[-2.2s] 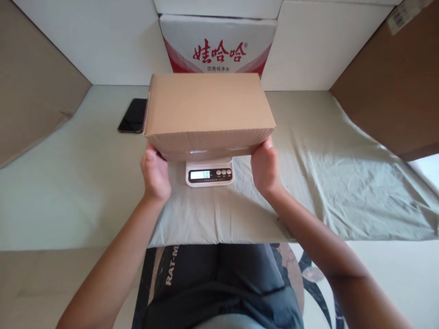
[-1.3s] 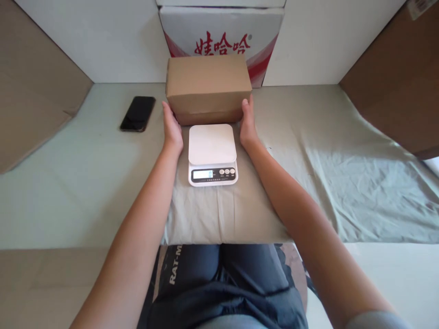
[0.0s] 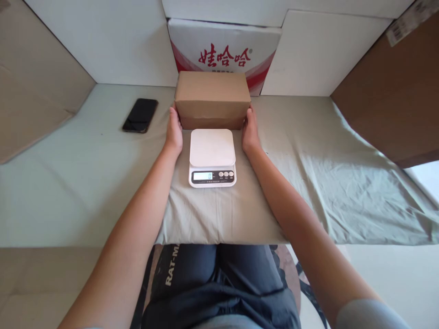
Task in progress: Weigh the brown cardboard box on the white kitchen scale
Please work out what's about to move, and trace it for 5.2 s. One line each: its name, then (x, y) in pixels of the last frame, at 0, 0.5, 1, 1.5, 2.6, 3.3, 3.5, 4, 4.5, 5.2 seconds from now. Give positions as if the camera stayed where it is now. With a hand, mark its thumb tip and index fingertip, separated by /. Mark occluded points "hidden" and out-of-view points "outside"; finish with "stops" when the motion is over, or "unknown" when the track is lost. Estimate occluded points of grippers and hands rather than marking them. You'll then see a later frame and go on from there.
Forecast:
brown cardboard box: (213, 100) (212, 98) (209, 70) (212, 111) (213, 123) stops
left hand: (167, 101)/(184, 97) (166, 102)/(187, 105) (146, 114)/(169, 100) (147, 144)/(171, 121) (147, 162)/(177, 142) (146, 161)/(176, 139) (144, 163)/(170, 137) (144, 165)/(167, 136) (129, 163)/(156, 126) (123, 157)/(155, 125)
right hand: (248, 107)/(243, 99) (246, 103)/(235, 100) (260, 94)/(246, 76) (253, 151)/(253, 115) (249, 162)/(252, 125) (249, 164)/(252, 129) (249, 166)/(252, 130) (250, 166)/(253, 131) (262, 155)/(258, 126) (264, 149)/(258, 131)

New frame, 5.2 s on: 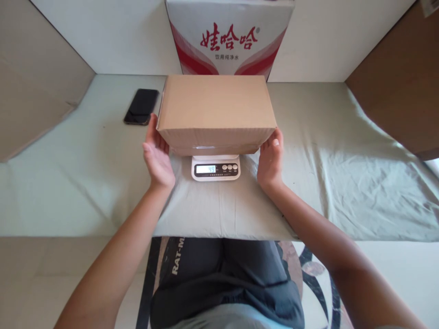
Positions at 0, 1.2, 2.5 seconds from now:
left hand: (125, 150)/(156, 116) (125, 146)/(158, 117) (153, 140)/(168, 120)

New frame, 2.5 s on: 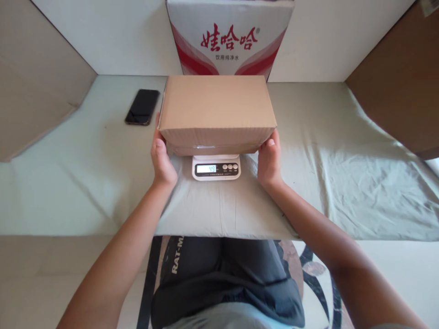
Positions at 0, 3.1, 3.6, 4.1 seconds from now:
brown cardboard box: (217, 115) (219, 63) (213, 85) (217, 90)
right hand: (268, 142)/(261, 119) (263, 82)/(251, 68) (247, 86)/(241, 81) (250, 86)/(244, 82)

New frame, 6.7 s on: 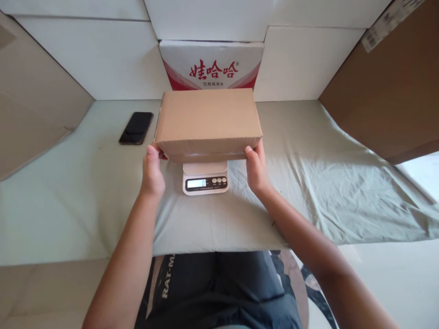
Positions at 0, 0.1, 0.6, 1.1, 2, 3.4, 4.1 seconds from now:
brown cardboard box: (208, 125) (210, 127) (209, 131) (208, 133) stops
right hand: (245, 144)/(241, 122) (246, 145)/(242, 123) (244, 152)/(243, 129) (244, 152)/(243, 130) (243, 152)/(241, 131) (251, 150)/(247, 130) (250, 149)/(244, 129)

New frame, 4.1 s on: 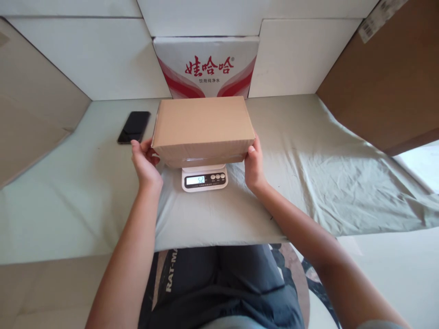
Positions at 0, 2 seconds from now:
left hand: (128, 133)/(152, 143) (144, 138)/(168, 139)

